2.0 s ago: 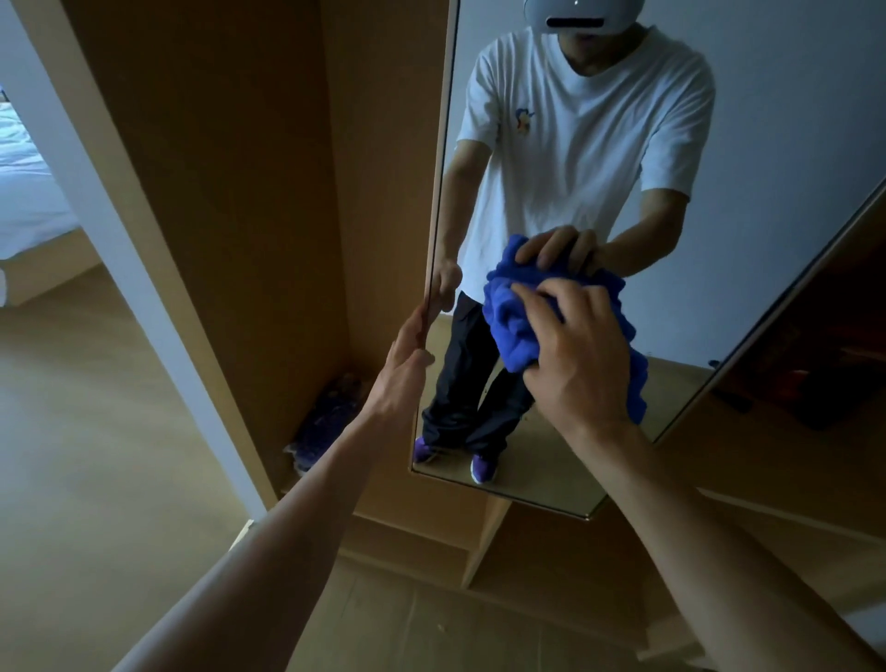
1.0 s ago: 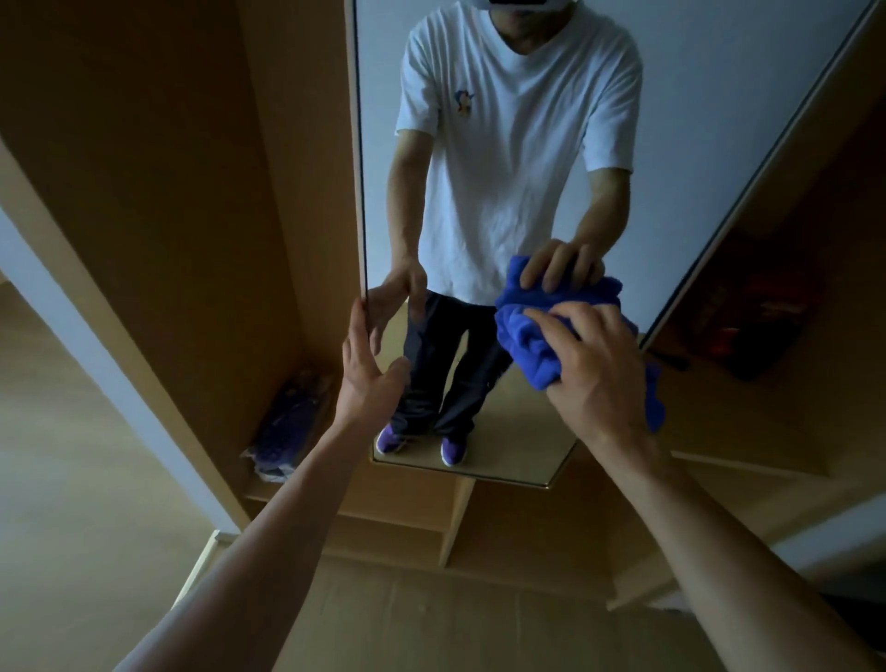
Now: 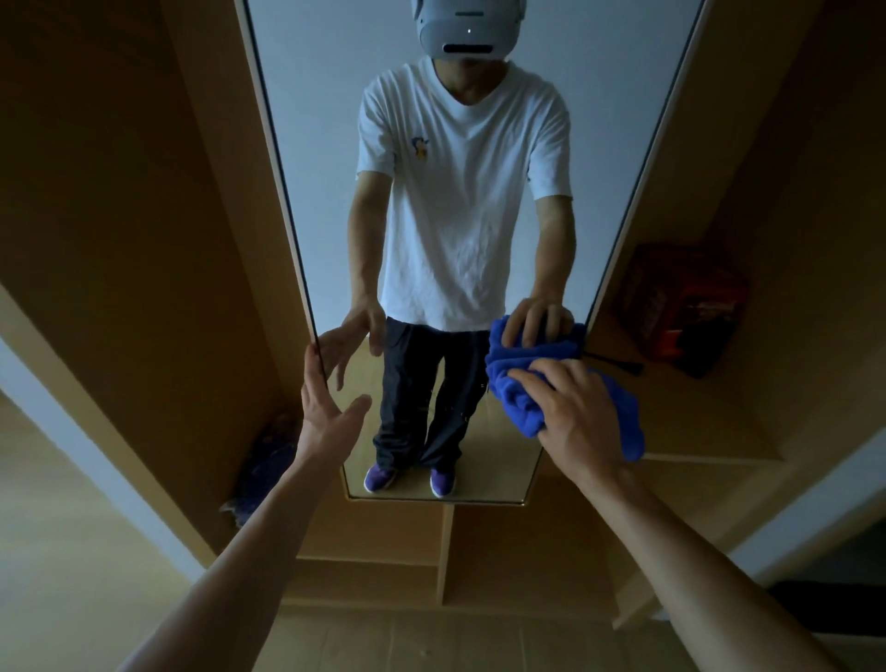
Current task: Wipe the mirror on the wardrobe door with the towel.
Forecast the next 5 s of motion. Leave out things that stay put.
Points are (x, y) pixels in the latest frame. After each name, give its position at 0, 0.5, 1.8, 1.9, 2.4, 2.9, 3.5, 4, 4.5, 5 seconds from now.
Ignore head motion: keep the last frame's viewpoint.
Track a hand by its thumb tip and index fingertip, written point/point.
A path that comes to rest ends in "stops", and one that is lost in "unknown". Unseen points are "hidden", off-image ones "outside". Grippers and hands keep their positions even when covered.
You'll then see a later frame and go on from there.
blue towel: (558, 398) (555, 406) (354, 349) (338, 354) (401, 412) (402, 412) (386, 425) (384, 440) (388, 463) (384, 445)
left hand: (363, 394)/(309, 341) (365, 393)/(313, 340) (304, 335)/(322, 325) (307, 353)/(325, 346) (296, 358)/(315, 335) (300, 383)/(320, 366) (309, 403)/(332, 390) (311, 422)/(334, 401) (303, 450)/(339, 423) (302, 437)/(347, 439)
right hand: (533, 405)/(519, 371) (543, 420)/(541, 378) (361, 368)/(363, 323) (330, 376)/(333, 331) (386, 445)/(374, 388) (386, 443)/(375, 389) (363, 444)/(351, 394) (351, 441)/(339, 413) (357, 459)/(347, 444) (354, 445)/(348, 431)

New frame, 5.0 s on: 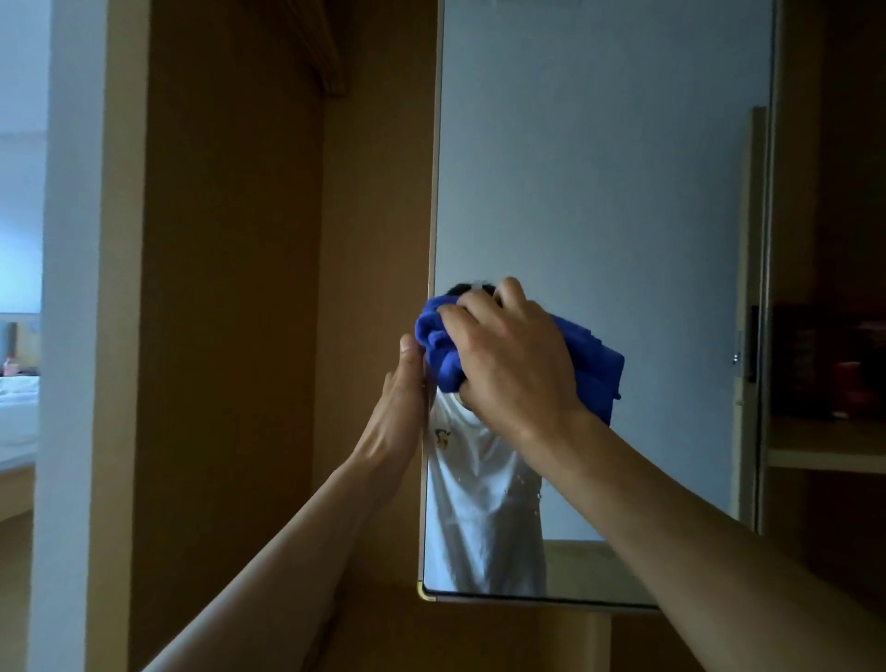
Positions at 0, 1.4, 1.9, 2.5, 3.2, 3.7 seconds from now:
blue towel: (519, 355) (593, 346) (627, 384) (676, 371) (731, 330) (750, 334)
left hand: (406, 328)/(460, 365) (459, 353)/(424, 347) (476, 365)/(435, 357) (520, 362)/(430, 329) (520, 372)/(447, 349) (522, 314)/(439, 289)
right hand: (476, 351)/(466, 336) (554, 321)/(548, 318) (591, 362)/(583, 353) (642, 341)/(628, 334) (749, 322)/(746, 290) (744, 279)/(756, 276)

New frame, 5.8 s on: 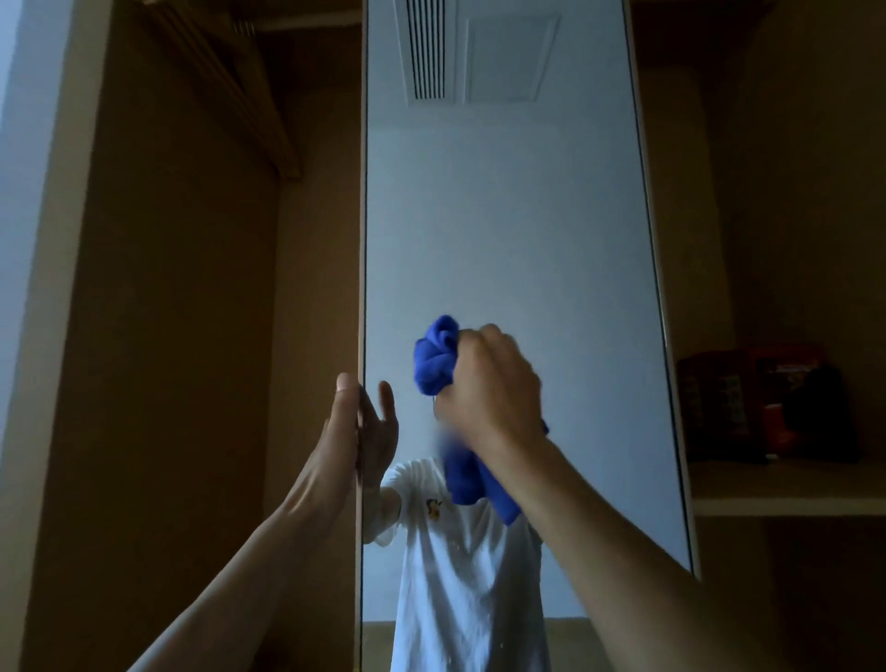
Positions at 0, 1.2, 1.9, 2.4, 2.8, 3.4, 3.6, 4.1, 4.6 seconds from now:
blue towel: (464, 409) (434, 574) (450, 603) (499, 608) (547, 517) (585, 521) (597, 512) (618, 479) (632, 490)
left hand: (344, 369)/(378, 382) (321, 484)/(376, 507) (338, 504)/(374, 509) (355, 528)/(369, 517) (361, 536)/(368, 511) (375, 542)/(359, 509) (379, 537)/(365, 511) (391, 541)/(379, 537) (401, 529)/(372, 515)
right hand: (457, 368)/(455, 353) (406, 568)/(372, 535) (420, 606)/(393, 568) (481, 608)/(453, 581) (531, 492)/(513, 480) (545, 496)/(528, 471) (559, 501)/(540, 477) (568, 464)/(553, 443) (580, 482)/(558, 462)

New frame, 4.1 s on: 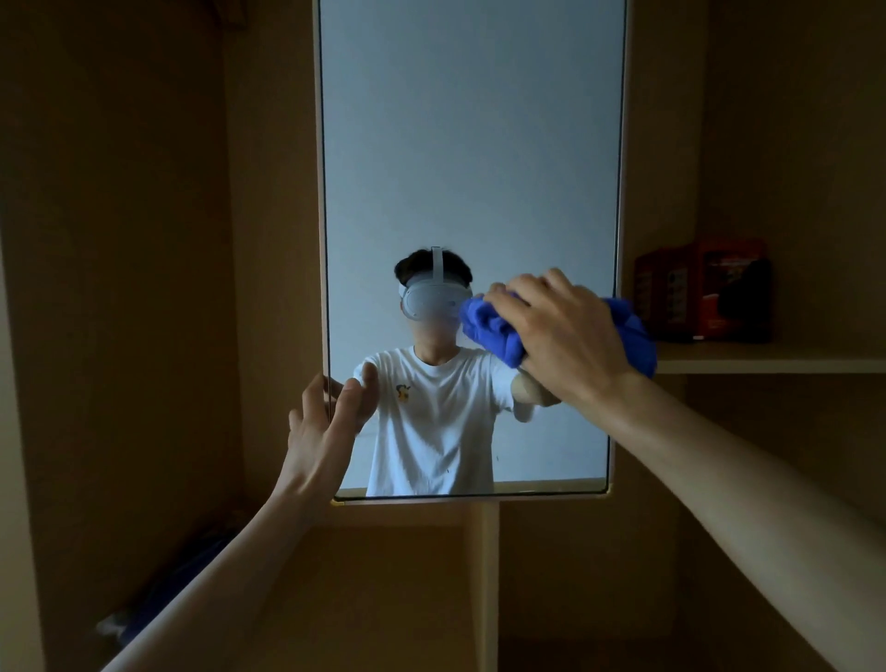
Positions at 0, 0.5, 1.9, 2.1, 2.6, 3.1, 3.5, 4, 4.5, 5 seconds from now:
blue towel: (556, 337) (568, 347) (534, 364) (440, 378) (413, 404) (404, 469) (409, 456) (426, 501) (472, 482) (511, 416)
left hand: (355, 384)/(346, 386) (364, 374)/(340, 374) (355, 354)/(356, 369) (331, 341)/(345, 357) (289, 355)/(336, 352) (292, 413)/(348, 422) (297, 417)/(347, 424) (339, 432)/(339, 420) (348, 436)/(335, 427) (354, 433)/(336, 424)
right hand: (515, 324)/(504, 308) (524, 340)/(507, 325) (533, 337)/(547, 317) (443, 363)/(449, 334) (385, 403)/(358, 368) (358, 480)/(347, 442) (368, 445)/(351, 421) (380, 533)/(367, 499) (427, 487)/(410, 466) (469, 401)/(451, 377)

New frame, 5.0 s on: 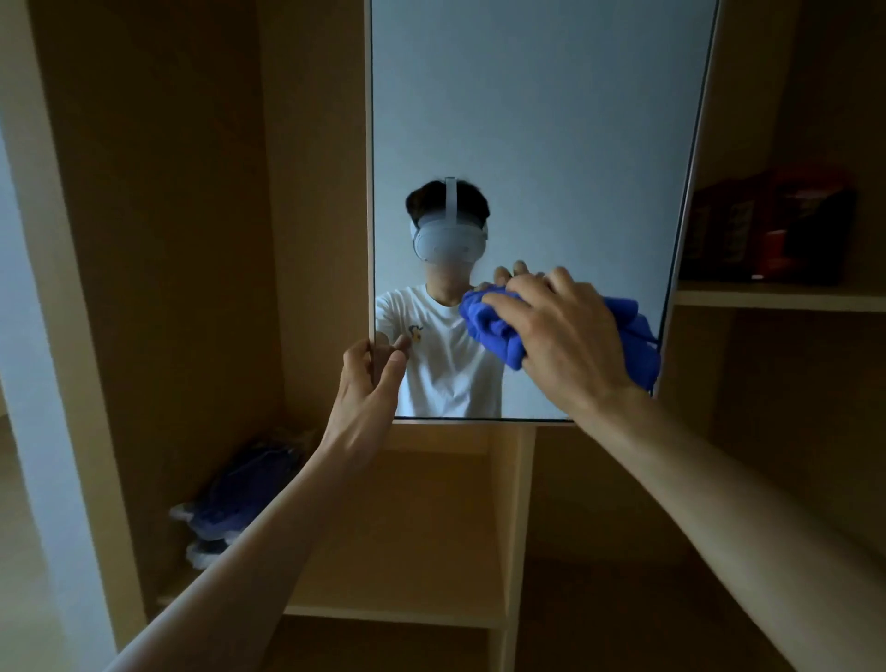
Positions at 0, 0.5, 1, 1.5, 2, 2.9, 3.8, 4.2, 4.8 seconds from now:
blue towel: (561, 339) (571, 413) (605, 402) (649, 355) (647, 410) (652, 401) (583, 389) (474, 388) (386, 409)
left hand: (402, 349)/(382, 343) (414, 363)/(385, 346) (427, 374)/(370, 336) (434, 368)/(367, 337) (439, 374)/(368, 338) (423, 375)/(378, 336) (415, 385)/(374, 343) (388, 364)/(384, 342) (343, 342)/(390, 355)
right hand: (517, 323)/(500, 299) (523, 417)/(505, 399) (561, 399)/(545, 371) (615, 331)/(602, 314) (613, 400)/(597, 373) (654, 400)/(669, 366) (581, 386)/(600, 363) (478, 393)/(489, 348) (384, 411)/(380, 366)

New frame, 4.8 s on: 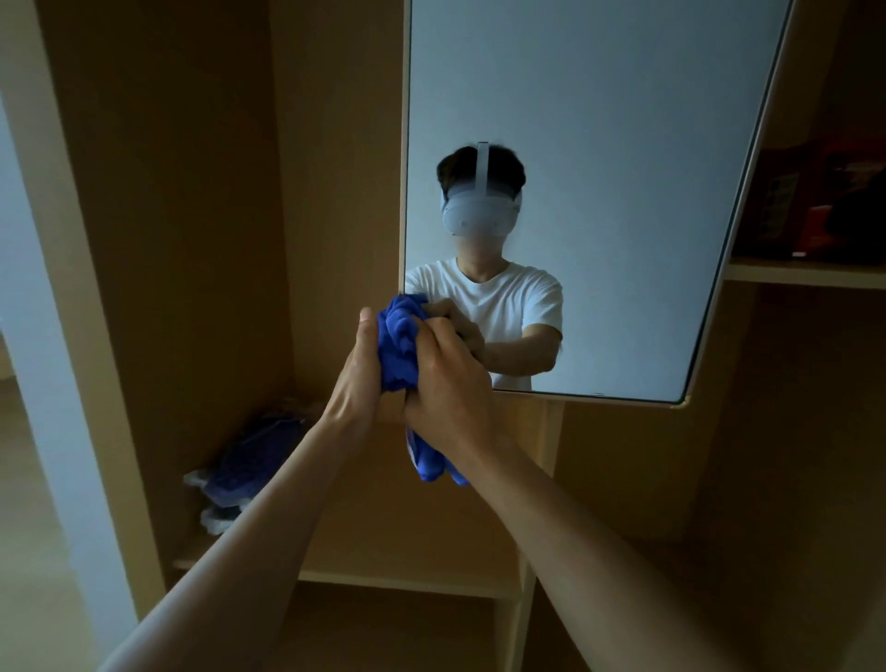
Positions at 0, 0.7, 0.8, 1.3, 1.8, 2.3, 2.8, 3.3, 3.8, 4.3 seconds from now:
blue towel: (415, 381) (516, 420) (543, 422) (715, 440) (682, 414) (525, 424) (501, 327) (528, 30) outside outside
left hand: (371, 309)/(417, 325) (413, 342)/(411, 333) (412, 346)/(411, 336) (418, 354)/(406, 332) (444, 365)/(399, 327) (444, 382)/(447, 352) (439, 246)/(388, 203) outside outside outside
right hand: (413, 383)/(409, 337) (472, 426)/(462, 401) (501, 425)/(489, 403) (684, 434)/(669, 412) (681, 412)/(696, 382) (520, 417)/(511, 386) (494, 304)/(486, 274) (519, 15)/outside outside outside

